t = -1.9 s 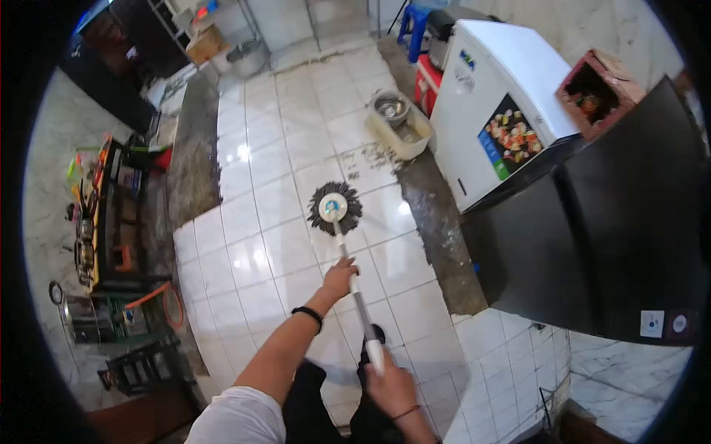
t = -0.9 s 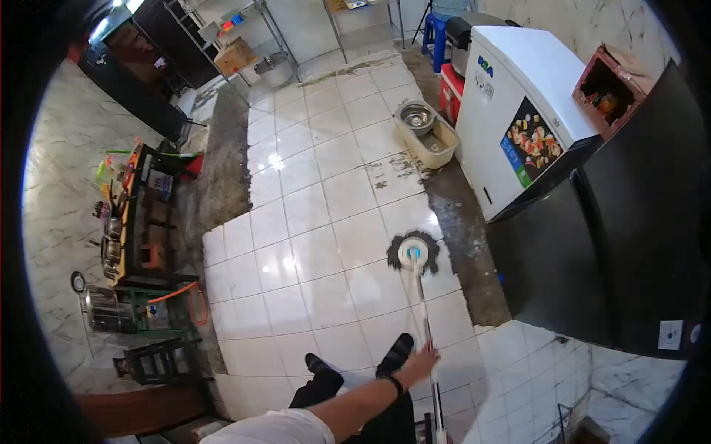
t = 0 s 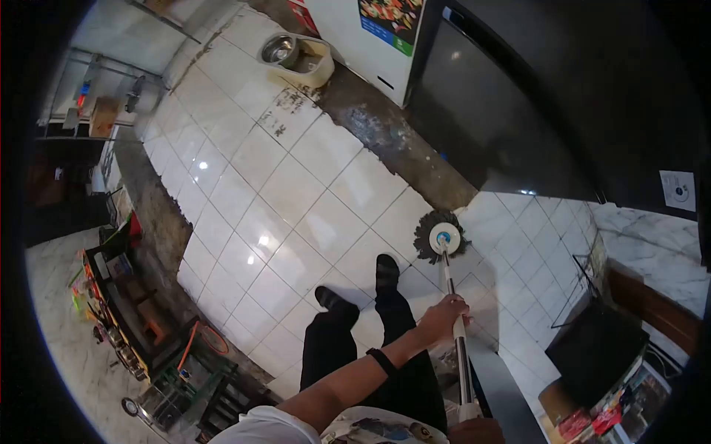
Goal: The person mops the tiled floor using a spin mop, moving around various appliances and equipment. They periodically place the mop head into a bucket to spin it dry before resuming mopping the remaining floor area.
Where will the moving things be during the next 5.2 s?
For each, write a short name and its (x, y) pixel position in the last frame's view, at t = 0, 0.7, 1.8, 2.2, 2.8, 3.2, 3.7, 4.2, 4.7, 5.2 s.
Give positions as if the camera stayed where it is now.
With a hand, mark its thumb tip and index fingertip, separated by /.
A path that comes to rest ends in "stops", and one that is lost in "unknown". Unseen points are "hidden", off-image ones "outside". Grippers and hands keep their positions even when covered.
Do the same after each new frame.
spin mop: (450, 283) (322, 134) (493, 286) (500, 242) (497, 240) (526, 295) (422, 242) (281, 183) (354, 311) (377, 412)
left hand: (471, 322)/(463, 317) (331, 176)/(322, 174) (458, 326)/(453, 316) (465, 273)/(458, 266) (446, 247)/(443, 244) (487, 319)/(481, 315) (403, 281)/(396, 275) (279, 179)/(281, 175) (321, 297)/(312, 291) (343, 416)/(343, 409)
right hand: outside (316, 278)/(316, 280) (459, 443)/outside (494, 401)/(480, 404) (504, 372)/(504, 380) (521, 437)/(502, 436) (445, 410)/(433, 414) (253, 246)/(259, 260) (297, 429)/(290, 431) outside

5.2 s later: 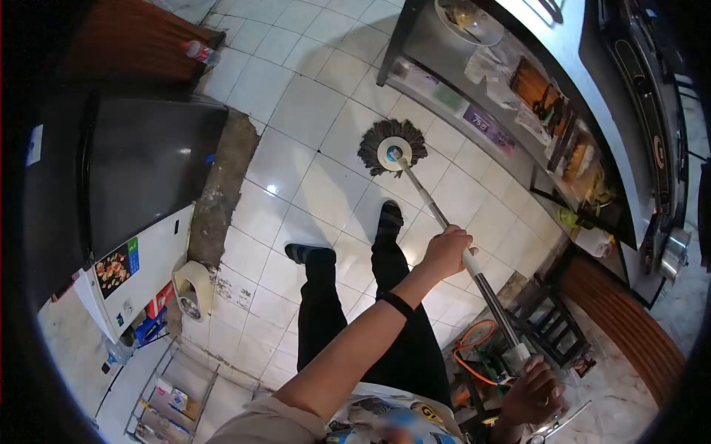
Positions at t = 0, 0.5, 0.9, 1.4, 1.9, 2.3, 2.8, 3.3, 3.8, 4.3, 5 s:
spin mop: (437, 213) (393, 197) (386, 232) (449, 297) (425, 327) (401, 358) (464, 368) (370, 365) outside outside outside
left hand: (474, 251)/(461, 251) (405, 223)/(393, 226) (379, 252)/(367, 254) (465, 329)/(457, 324) (445, 337)/(434, 337) (386, 329)/(377, 335) (467, 381)/(465, 381) (394, 365)/(393, 363) (240, 375)/(235, 369) (268, 391)/(269, 385) (268, 403)/(269, 399)
right hand: (554, 388)/(538, 398) (537, 313)/(516, 332) (476, 367)/(461, 376) (485, 442)/outside outside (449, 410)/(440, 409) outside outside/(446, 439) outside outside outside

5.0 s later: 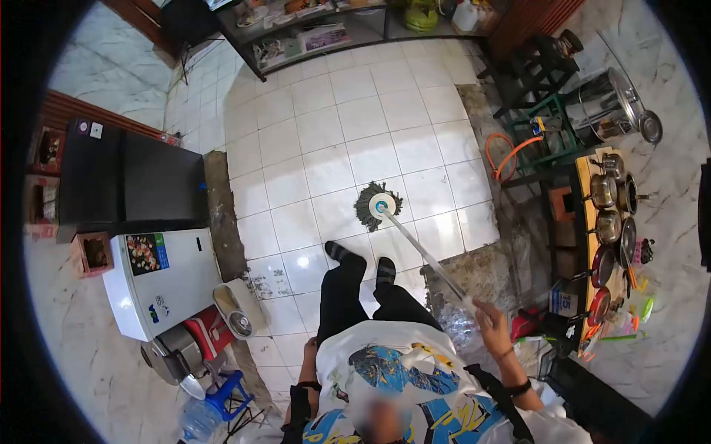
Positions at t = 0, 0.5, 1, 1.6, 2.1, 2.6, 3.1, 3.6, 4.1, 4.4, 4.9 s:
spin mop: (420, 249) (382, 205) (279, 224) (213, 324) (156, 408) (152, 406) (156, 399) (153, 392) (152, 393) (151, 401) (156, 403)
left hand: (319, 338)/(321, 335) (306, 347)/(308, 344) (347, 408)/(351, 405) (294, 417)/(297, 411) (308, 381)/(308, 377) (287, 408)/(291, 404) (275, 410)/(278, 405) (222, 403)/(223, 400) (218, 393)/(221, 389) (220, 396)/(222, 394) (193, 390)/(189, 380)
right hand: (476, 314)/(471, 310) (430, 262)/(435, 262) (297, 226)/(301, 209) (166, 288)/(174, 293) unknown

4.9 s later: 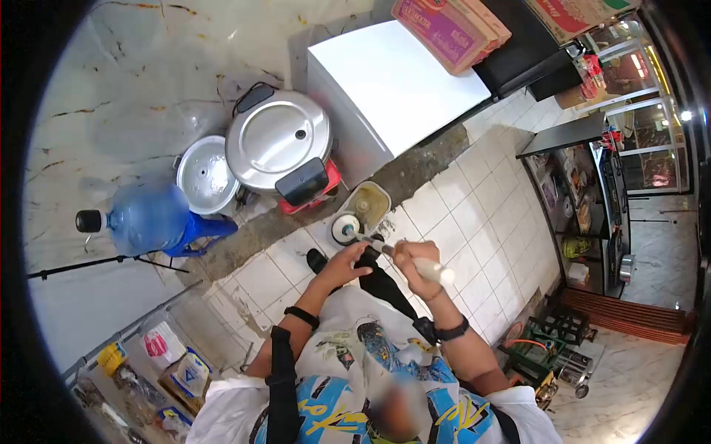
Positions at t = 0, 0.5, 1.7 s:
spin mop: (383, 248) (381, 251) (424, 220)
left hand: (368, 269)/(364, 248) (385, 255)/(384, 239) (412, 233)/(411, 214)
right hand: (398, 253)/(407, 264) (384, 243)/(393, 254) (472, 224)/(468, 207)

